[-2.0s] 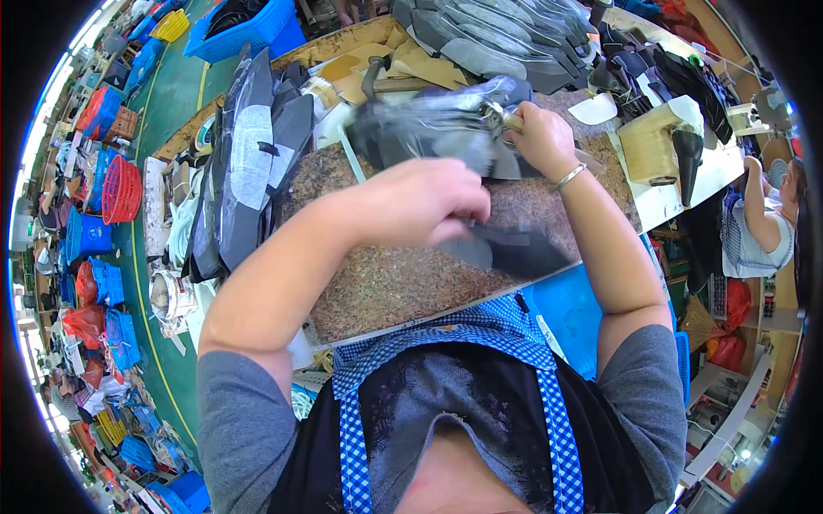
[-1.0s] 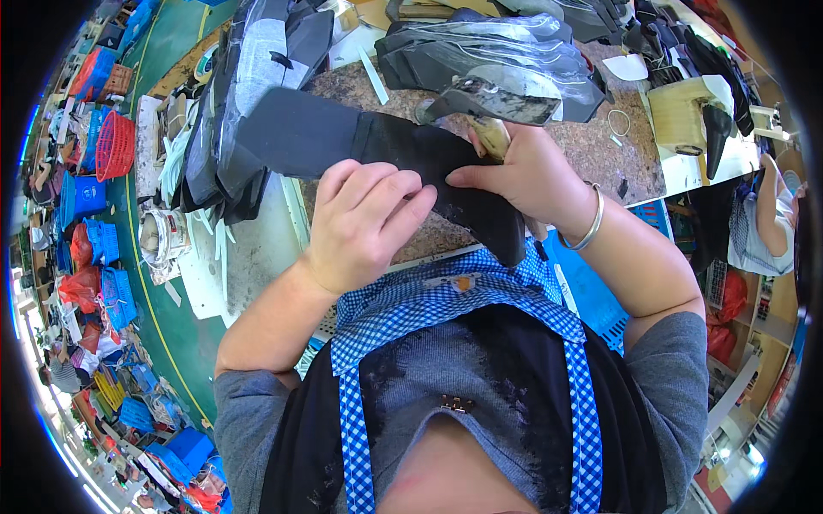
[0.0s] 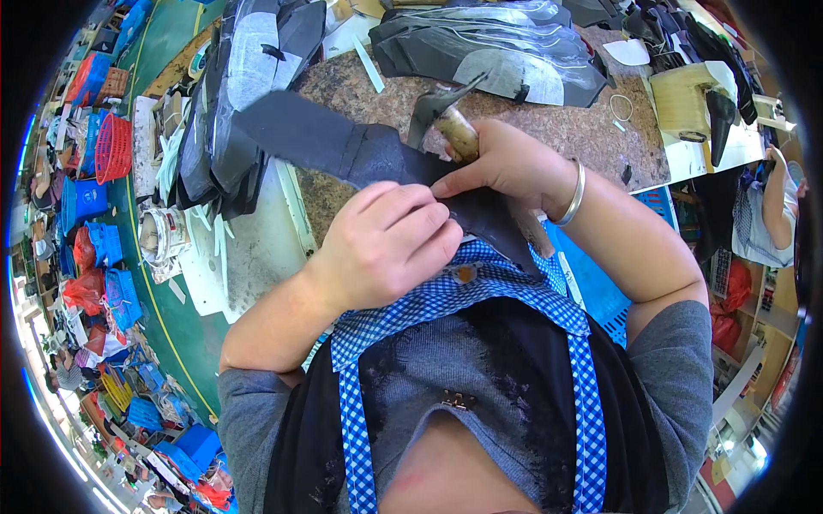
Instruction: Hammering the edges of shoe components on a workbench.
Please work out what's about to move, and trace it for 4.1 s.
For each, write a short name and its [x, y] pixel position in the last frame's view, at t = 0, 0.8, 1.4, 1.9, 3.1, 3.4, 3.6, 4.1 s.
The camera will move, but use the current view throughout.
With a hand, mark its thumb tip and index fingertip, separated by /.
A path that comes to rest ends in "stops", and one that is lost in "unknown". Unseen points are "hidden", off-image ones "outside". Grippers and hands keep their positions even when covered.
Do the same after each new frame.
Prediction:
hammer with wooden handle: [457, 128] [585, 165] [567, 166] [558, 173] [547, 180] [527, 213] [521, 191] [474, 235]
black shoe upper with grey patch: [392, 167] [447, 225] [441, 224] [440, 225] [459, 218] [455, 220] [454, 222] [443, 235]
left hand: [433, 244]/[453, 223] [495, 188]/[501, 171] [494, 198]/[505, 181] [484, 204]/[491, 188] [455, 203]/[460, 183] [452, 210]/[464, 192] [443, 216]/[448, 201] [410, 235]/[416, 219]
right hand: [440, 188]/[454, 163] [558, 188]/[563, 172] [543, 184]/[569, 178] [538, 191]/[559, 179] [530, 200]/[547, 188] [526, 217]/[528, 199] [521, 214]/[523, 197] [481, 230]/[491, 217]

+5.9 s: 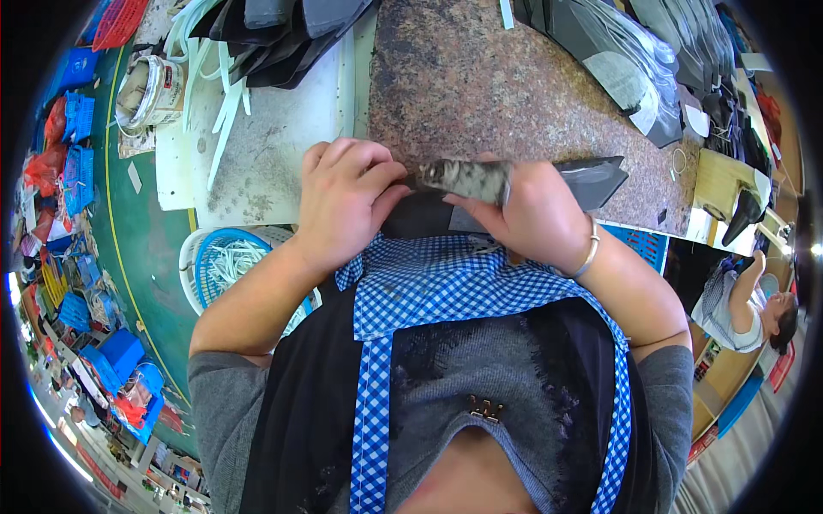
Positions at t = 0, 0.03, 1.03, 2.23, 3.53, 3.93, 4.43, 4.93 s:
hammer with wooden handle: [476, 181] [474, 180] [612, 100] [661, 61] [642, 188] [644, 188] [643, 191] [622, 207]
black shoe upper with grey patch: [476, 206] [476, 205] [509, 193] outside stops
black shoe upper with grey patch: hidden hidden hidden [617, 94] [509, 208] [503, 190] [510, 192] [501, 193]
stack of black and grey shoe uppers: [611, 64] [611, 64] [611, 64] [584, 31] [588, 68] stops
left hand: [393, 183]/[394, 162] [396, 187]/[396, 167] [491, 221]/[524, 186] [629, 98]/[636, 83] [505, 210]/[532, 185] [558, 182]/[569, 169] [557, 183]/[578, 180] [551, 192]/[567, 185]
right hand: [460, 189]/[485, 169] [457, 192]/[483, 171] [577, 111]/[584, 118] [659, 74]/[670, 81] [597, 203]/[594, 185] [614, 191]/[631, 177] [618, 199]/[641, 210] [608, 217]/[626, 209]

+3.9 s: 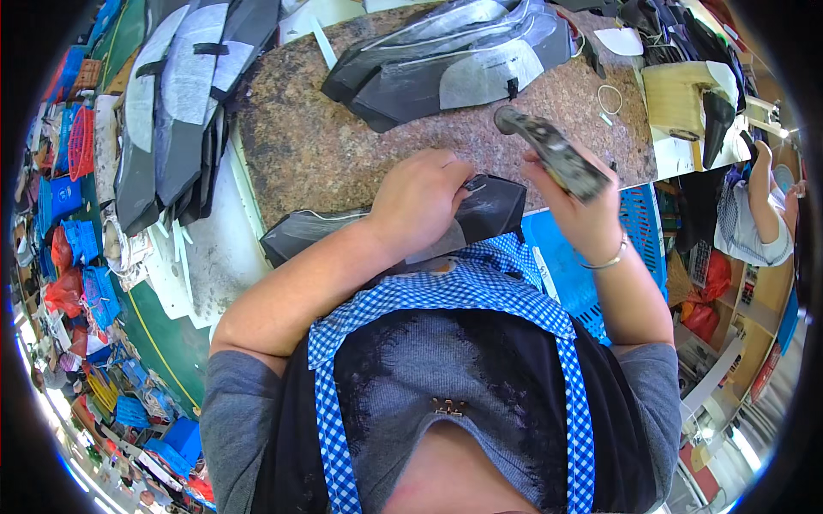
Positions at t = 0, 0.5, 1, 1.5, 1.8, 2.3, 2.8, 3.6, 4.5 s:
hammer with wooden handle: [559, 159] [557, 163] [536, 193] [502, 217] [499, 211] [531, 201] [478, 229] [405, 229] [374, 218]
black shoe upper with grey patch: [405, 227] [406, 230] [396, 234] [407, 239] [406, 242] [426, 223] [422, 229] [403, 244] [403, 243]
left hand: [462, 195]/[469, 176] [457, 199]/[479, 185] [453, 211]/[468, 195] [418, 225]/[424, 209] [416, 227]/[433, 214] [427, 217]/[442, 194] [401, 228]/[411, 210] [330, 248]/[339, 235] [311, 255]/[313, 240]
right hand: [523, 179]/[539, 153] [528, 187]/[563, 186] [524, 210]/[540, 193] [507, 221]/[522, 210] [501, 222]/[515, 208] [522, 215]/[523, 198] [489, 228]/[494, 212] [403, 243]/[422, 221] [365, 247]/[381, 226]

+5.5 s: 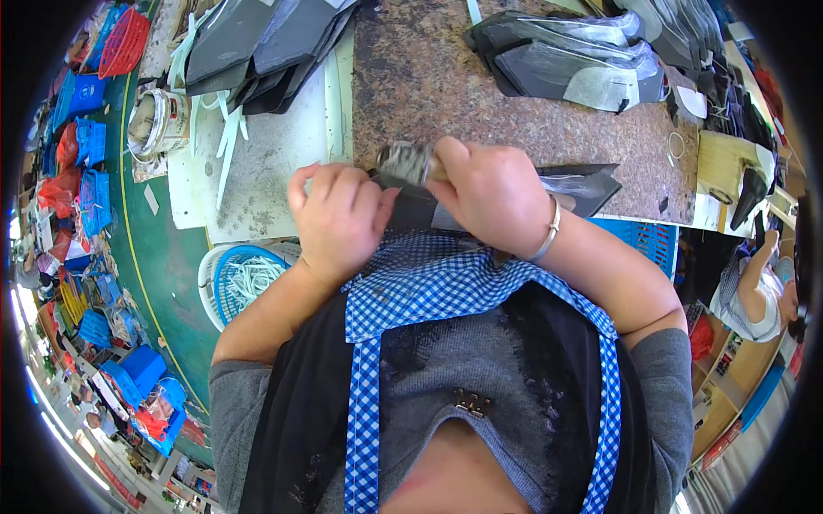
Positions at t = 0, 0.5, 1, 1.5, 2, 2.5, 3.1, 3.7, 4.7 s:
hammer with wooden handle: [422, 166] [716, 178] [692, 182] [707, 140] [609, 44] [621, 41] [621, 200] [616, 187] [591, 197]
black shoe upper with grey patch: [469, 206] [457, 38] outside outside stops
black shoe upper with grey patch: hidden hidden hidden [593, 86] [584, 109] [573, 230] [481, 189] [492, 188] [484, 196]
stack of black and grey shoe uppers: [572, 62] [572, 62] [572, 62] [586, 47] [557, 43] [609, 54] [631, 76] stops
left hand: [386, 197]/[374, 189] [458, 67]/[491, 12] outside [573, 91]/[572, 59] [583, 119]/[575, 98] [546, 232]/[515, 209] [541, 180]/[564, 154] [550, 190]/[566, 177] [505, 187]/[520, 178]
right hand: [428, 181]/[453, 167] [697, 163]/[682, 175] [680, 173]/[676, 179] [673, 124]/[684, 121] [603, 75]/[627, 53] [614, 65]/[640, 58] [606, 206]/[620, 203] [607, 199]/[629, 199] [583, 208]/[600, 199]

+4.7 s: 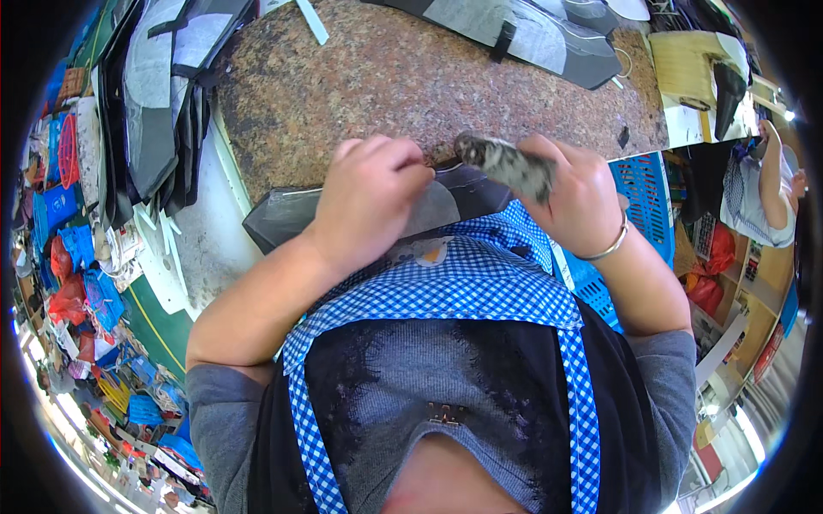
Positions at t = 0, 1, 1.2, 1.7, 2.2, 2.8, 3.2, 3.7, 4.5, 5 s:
hammer with wooden handle: [514, 168] [483, 180] [463, 184] [406, 184] [376, 175] [356, 200] [341, 188] [306, 224] [672, 113] outside
black shoe upper with grey patch: [392, 208] [414, 189] [409, 195] [389, 209] [374, 221] [369, 222] [366, 221] [372, 217] [135, 43] [111, 64]
stack of black and grey shoe uppers: [540, 13] [540, 13] [540, 13] [540, 13] [540, 13] [540, 13] [540, 13] [540, 13] [540, 13] outside
left hand: [414, 190]/[426, 174] [395, 187]/[405, 159] [384, 199]/[394, 175] [346, 217]/[350, 197] [309, 225]/[313, 211] [301, 238]/[303, 220] [302, 231]/[289, 217] [300, 248]/[295, 234] [145, 64]/[108, 42] [529, 40]/[530, 12]
right hand: [508, 184]/[526, 168] [485, 186]/[497, 165] [462, 192]/[482, 175] [404, 200]/[428, 174] [374, 210]/[396, 181] [358, 217]/[358, 193] [338, 219]/[346, 191] [309, 224]/[323, 198] [659, 103]/[653, 107] outside

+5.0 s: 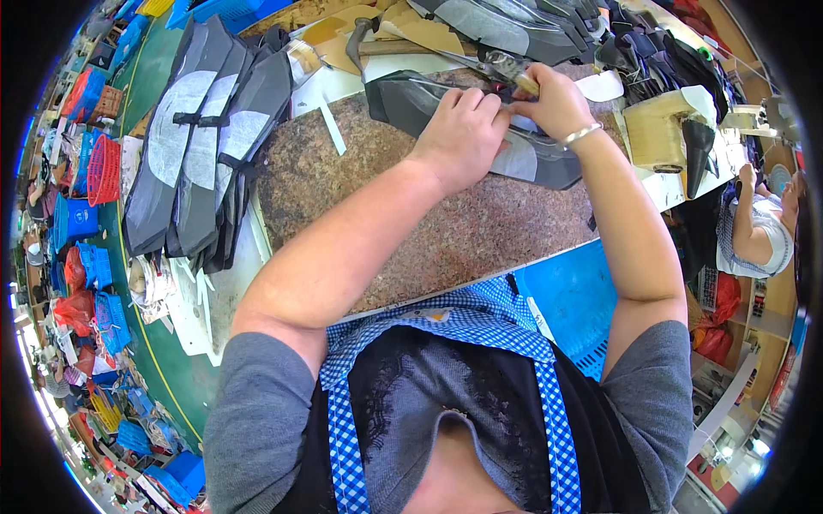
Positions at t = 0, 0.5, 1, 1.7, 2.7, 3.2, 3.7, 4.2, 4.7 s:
hammer with wooden handle: [521, 80] [501, 84] [523, 140] [539, 214] [531, 229] [499, 244] [462, 281] [429, 282] [384, 294]
black shoe upper with grey patch: [482, 139] [450, 257] [396, 293] [401, 275] [403, 280] [413, 278] [419, 284] [397, 294] [379, 306]
stack of black and grey shoe uppers: [495, 103] [475, 153] [462, 126] stops
left hand: [503, 146]/[504, 120] [475, 294]/[490, 276] [407, 302]/[413, 270] [467, 248]/[474, 225] [456, 255]/[467, 240] [423, 265]/[431, 246] [402, 278]/[416, 265] [362, 298]/[370, 283] [325, 306]/[332, 293]
right hand: [513, 102]/[530, 83] [499, 114]/[512, 97] [479, 176]/[485, 160] [511, 243]/[527, 214] [512, 244]/[529, 231] [493, 262]/[507, 246] [464, 286]/[476, 270] [420, 291]/[433, 276] [384, 303]/[389, 284]

